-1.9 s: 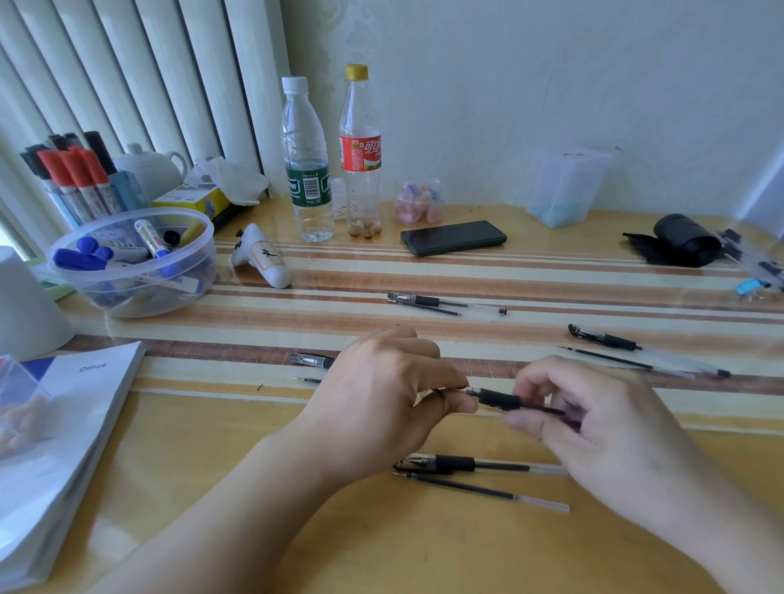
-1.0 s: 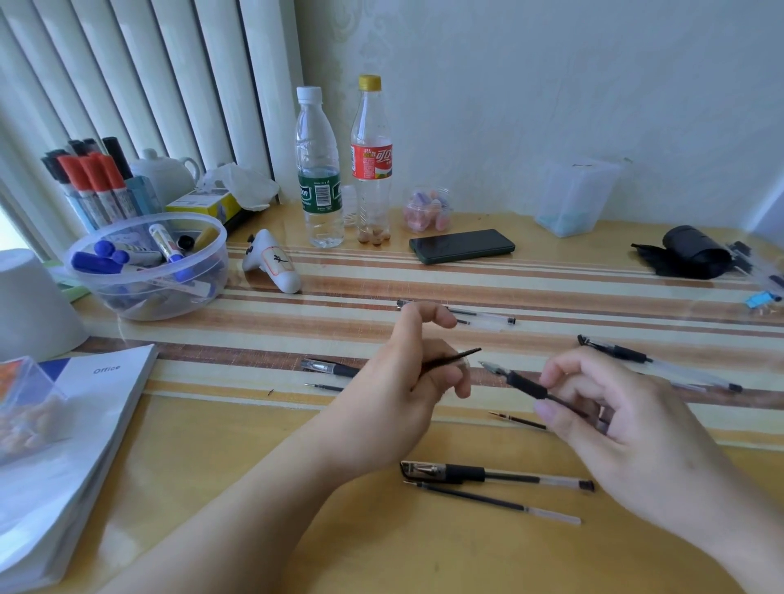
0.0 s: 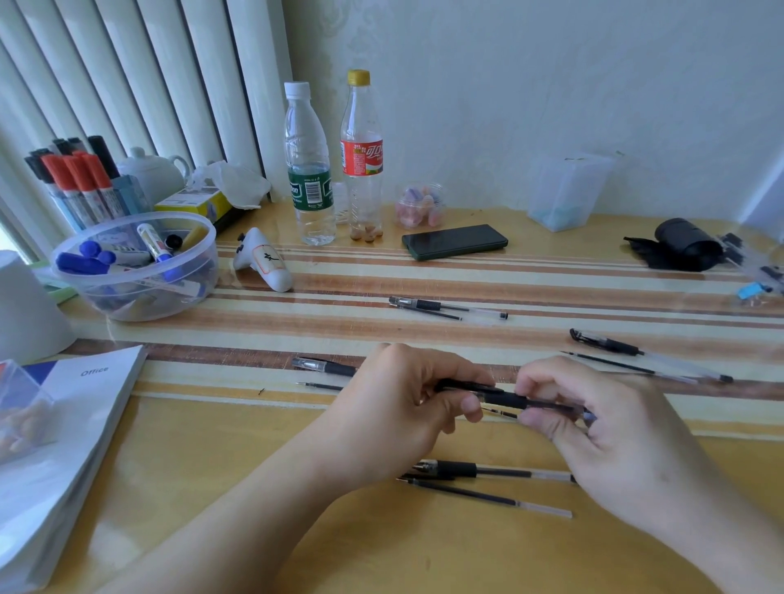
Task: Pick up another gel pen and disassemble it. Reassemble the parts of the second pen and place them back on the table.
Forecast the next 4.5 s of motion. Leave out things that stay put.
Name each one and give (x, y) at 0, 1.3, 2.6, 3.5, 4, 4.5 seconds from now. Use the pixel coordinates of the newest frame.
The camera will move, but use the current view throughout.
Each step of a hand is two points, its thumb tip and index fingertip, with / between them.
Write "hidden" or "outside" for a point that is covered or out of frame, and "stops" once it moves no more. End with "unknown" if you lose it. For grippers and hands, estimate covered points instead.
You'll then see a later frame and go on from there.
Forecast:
clear pen cap with black clip: (463, 387) (511, 390) stops
black gel pen: (450, 307) (450, 307) (472, 362) (473, 360) (537, 336) (515, 345)
clear pen cap with black clip: (404, 303) (404, 303) hidden (393, 357) hidden hidden
gel pen ink refill: hidden hidden hidden hidden (417, 320) (441, 326)
left hand: (469, 394)/(492, 380) (377, 320)/(380, 307) (432, 337)/(412, 368) (423, 328)/(393, 374) (355, 298)/(354, 326) (367, 299)/(361, 325)
right hand: (516, 413)/(517, 396) (468, 301)/(461, 292) (487, 353)/(475, 374) (469, 356)/(469, 355) (536, 339)/(542, 342) (487, 343)/(471, 337)

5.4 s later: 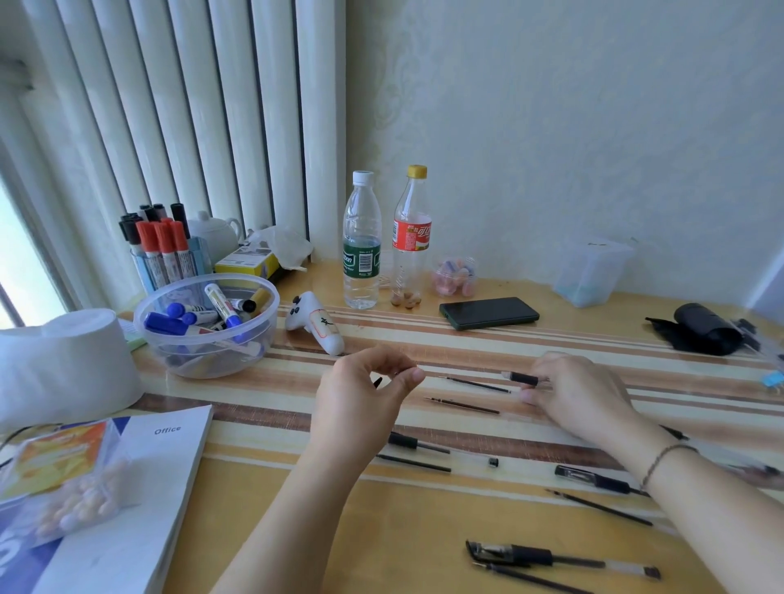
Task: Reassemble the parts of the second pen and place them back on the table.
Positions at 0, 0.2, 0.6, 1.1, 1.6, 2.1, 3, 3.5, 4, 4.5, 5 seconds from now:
black gel pen: (539, 381) (548, 394) (571, 434) (590, 411) (603, 425) (581, 456) (565, 444) (548, 451) (554, 460) (546, 456) (555, 450)
clear pen cap with black clip: (377, 382) (391, 383) (397, 391) (405, 402) (416, 413) (438, 426) (449, 435) (455, 441) (448, 436) stops
gel pen ink refill: (488, 387) (484, 386) (493, 421) (492, 387) (514, 411) (530, 436) (522, 429) hidden hidden hidden hidden
left hand: (419, 366)/(414, 372) (438, 378)/(430, 376) (449, 405)/(453, 408) (445, 390)/(453, 401) (459, 403)/(464, 414) (497, 418)/(498, 412) (531, 439)/(512, 418) (533, 455)/(518, 444) (522, 456)/(511, 444) (521, 456)/(509, 446) (526, 441)/(510, 432)
right hand: (514, 386)/(523, 388) (550, 404)/(534, 396) (537, 439)/(545, 423) (589, 411)/(560, 387) (587, 422)/(568, 405) (558, 451)/(536, 443) (549, 451)/(530, 422) (545, 452)/(530, 432) (547, 473)/(563, 471) (555, 466)/(557, 462) (554, 463)/(557, 457)

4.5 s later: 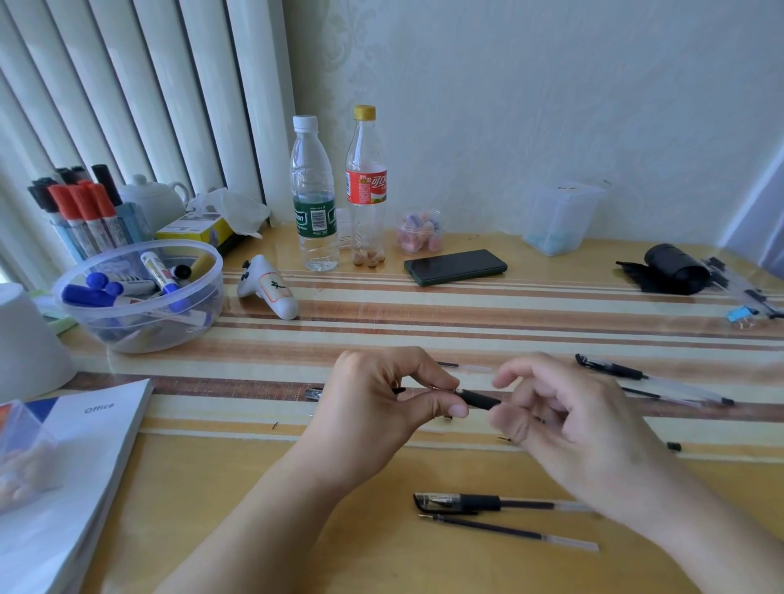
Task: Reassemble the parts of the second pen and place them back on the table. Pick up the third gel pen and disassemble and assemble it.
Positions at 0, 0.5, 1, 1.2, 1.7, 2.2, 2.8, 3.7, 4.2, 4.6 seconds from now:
black gel pen: (497, 404) (507, 397) (497, 403) (500, 391) (515, 383) (504, 395) (493, 401) (454, 348) stops
clear pen cap with black clip: (399, 391) (397, 390) (399, 389) (399, 388) (421, 379) (437, 391) (431, 396) (409, 339) stops
black gel pen: (654, 380) (654, 380) (654, 380) (654, 380) (654, 380) (654, 380) (654, 380) (654, 380) (663, 374) (603, 407)
left hand: (465, 405)/(452, 396) (468, 389)/(454, 382) (457, 384)/(447, 405) (444, 365)/(450, 373) (434, 389)/(443, 371) (452, 393)/(468, 381) (468, 396)/(466, 339) (406, 347)/(400, 334) (425, 366)/(422, 351) (526, 407)/(510, 382)
right hand: (490, 412)/(499, 408) (496, 410)/(503, 403) (509, 396)/(519, 426) (507, 389)/(504, 409) (511, 391)/(509, 384) (499, 396)/(499, 392) (495, 401)/(489, 402) (477, 331)/(471, 326) (644, 378)/(644, 379) (546, 401)/(509, 384)

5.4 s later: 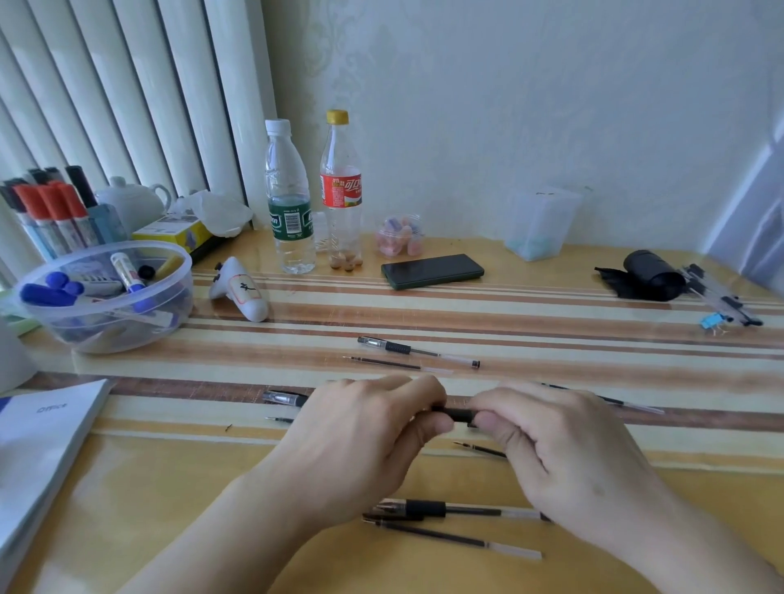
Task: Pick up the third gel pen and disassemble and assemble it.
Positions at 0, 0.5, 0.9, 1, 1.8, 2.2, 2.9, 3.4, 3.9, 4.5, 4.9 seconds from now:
black gel pen: (472, 416) (467, 410) (486, 414) (491, 411) (605, 388) (644, 378) (562, 414) (567, 391) (567, 379) (569, 400) (508, 419)
gel pen ink refill: (603, 399) (603, 399) (603, 399) (603, 399) (603, 399) (603, 399) (496, 411) (460, 376) (458, 362) (459, 390) (459, 389)
gel pen ink refill: hidden hidden hidden hidden (514, 376) (559, 382) stops
left hand: (452, 412)/(439, 417) (426, 387)/(393, 425) (423, 384)/(395, 420) (421, 390)/(409, 420) (403, 367)/(391, 394) (400, 383)/(396, 402) (440, 399)/(430, 402) (401, 370)/(398, 382) (397, 365)/(396, 378) (388, 382)/(387, 394) (422, 370)/(424, 356)
right hand: (482, 407)/(467, 421) (460, 418)/(470, 405) (468, 428)/(482, 393) (470, 426)/(470, 380) (570, 393)/(558, 396) (609, 387)/(620, 392) (545, 426)/(531, 425) (536, 396)/(523, 375) (548, 384)/(517, 364) (537, 408)/(514, 391) (486, 426)/(470, 421)

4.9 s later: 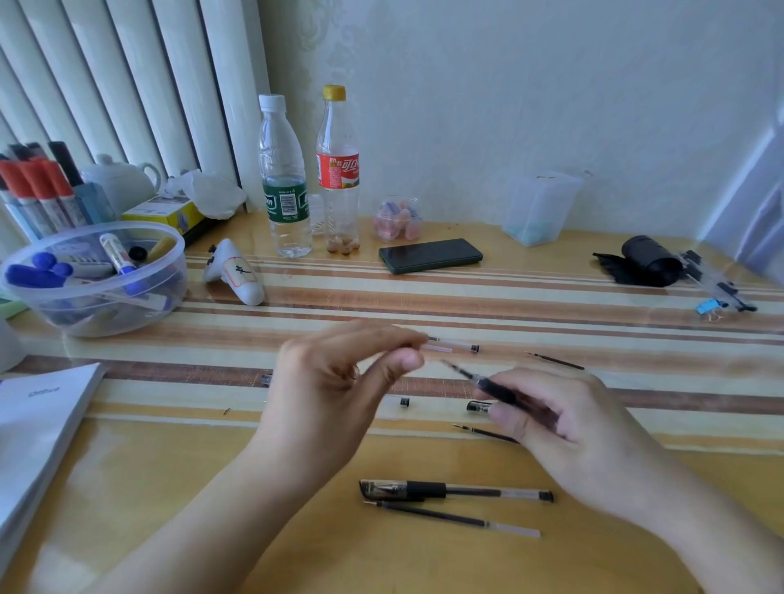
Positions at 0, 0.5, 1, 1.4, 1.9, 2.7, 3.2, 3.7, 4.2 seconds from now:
black gel pen: (517, 400) (510, 407) (497, 417) (480, 419) (482, 420) (514, 390) (502, 400) (589, 335) (588, 356)
clear pen cap with black clip: hidden hidden hidden hidden hidden (425, 378) (433, 395) (539, 309) (536, 336)
gel pen ink refill: (463, 371) (455, 392) hidden hidden hidden hidden hidden hidden hidden
left hand: (426, 353)/(426, 338) (459, 407)/(448, 387) (457, 421)/(447, 406) (452, 414)/(442, 404) (448, 412)/(420, 424) (419, 388)/(440, 388) (433, 398)/(466, 383) (425, 375)/(425, 332) (408, 371)/(413, 373)
right hand: (488, 408)/(472, 403) (483, 416)/(454, 390) (473, 430)/(495, 421) (472, 419)/(480, 435) (487, 413)/(497, 441) (499, 398)/(504, 391) (487, 402)/(495, 398) (593, 345)/(584, 330) (601, 342)/(592, 337)

